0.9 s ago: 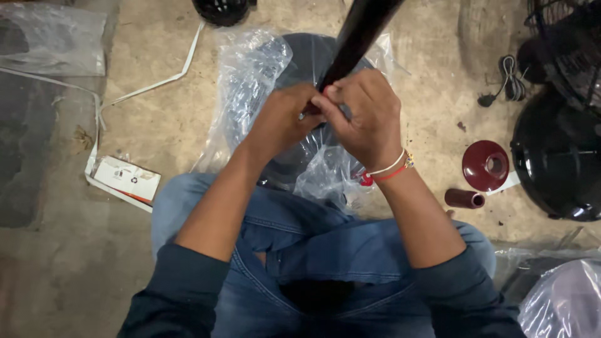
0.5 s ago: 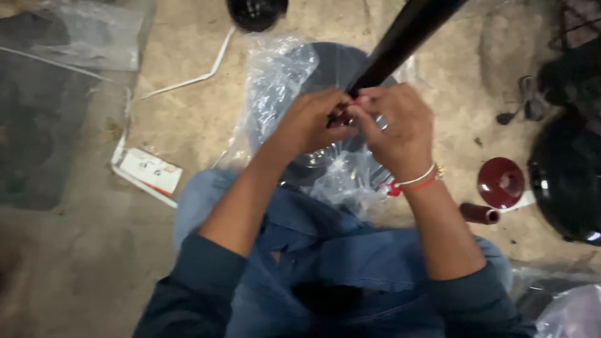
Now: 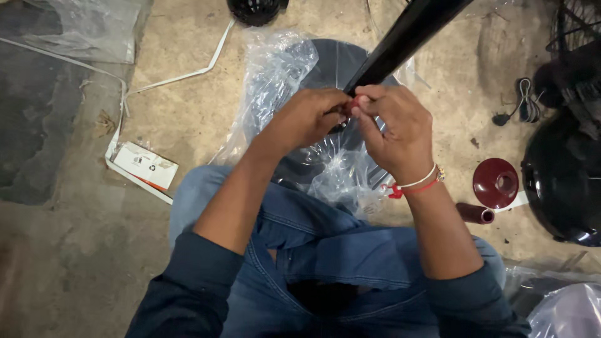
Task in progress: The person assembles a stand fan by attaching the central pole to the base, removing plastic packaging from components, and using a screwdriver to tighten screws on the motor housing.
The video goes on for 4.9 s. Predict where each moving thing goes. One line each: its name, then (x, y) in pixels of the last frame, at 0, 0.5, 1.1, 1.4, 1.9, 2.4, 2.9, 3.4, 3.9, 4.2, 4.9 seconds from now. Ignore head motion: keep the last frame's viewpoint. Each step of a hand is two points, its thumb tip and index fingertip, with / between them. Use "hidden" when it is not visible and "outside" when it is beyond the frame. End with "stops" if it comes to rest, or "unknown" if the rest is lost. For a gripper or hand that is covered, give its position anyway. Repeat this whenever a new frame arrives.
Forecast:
right hand: (355, 107)/(367, 108) (353, 113)/(364, 110) (355, 116)/(368, 115) (347, 118)/(369, 115) (347, 115)/(367, 113) (350, 112)/(373, 115) (348, 113)/(368, 114) (345, 115)/(364, 115) (348, 114)/(362, 114) (349, 116)/(364, 112) (350, 119)/(362, 107)

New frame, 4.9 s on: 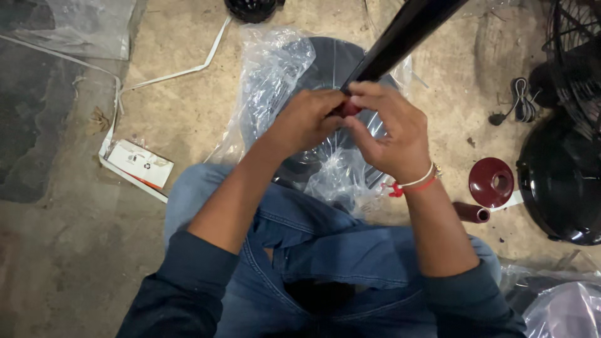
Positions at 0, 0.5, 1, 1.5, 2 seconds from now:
right hand: (348, 117)/(360, 104) (346, 112)/(357, 96) (336, 110)/(361, 91) (340, 108)/(361, 92) (347, 106)/(359, 92)

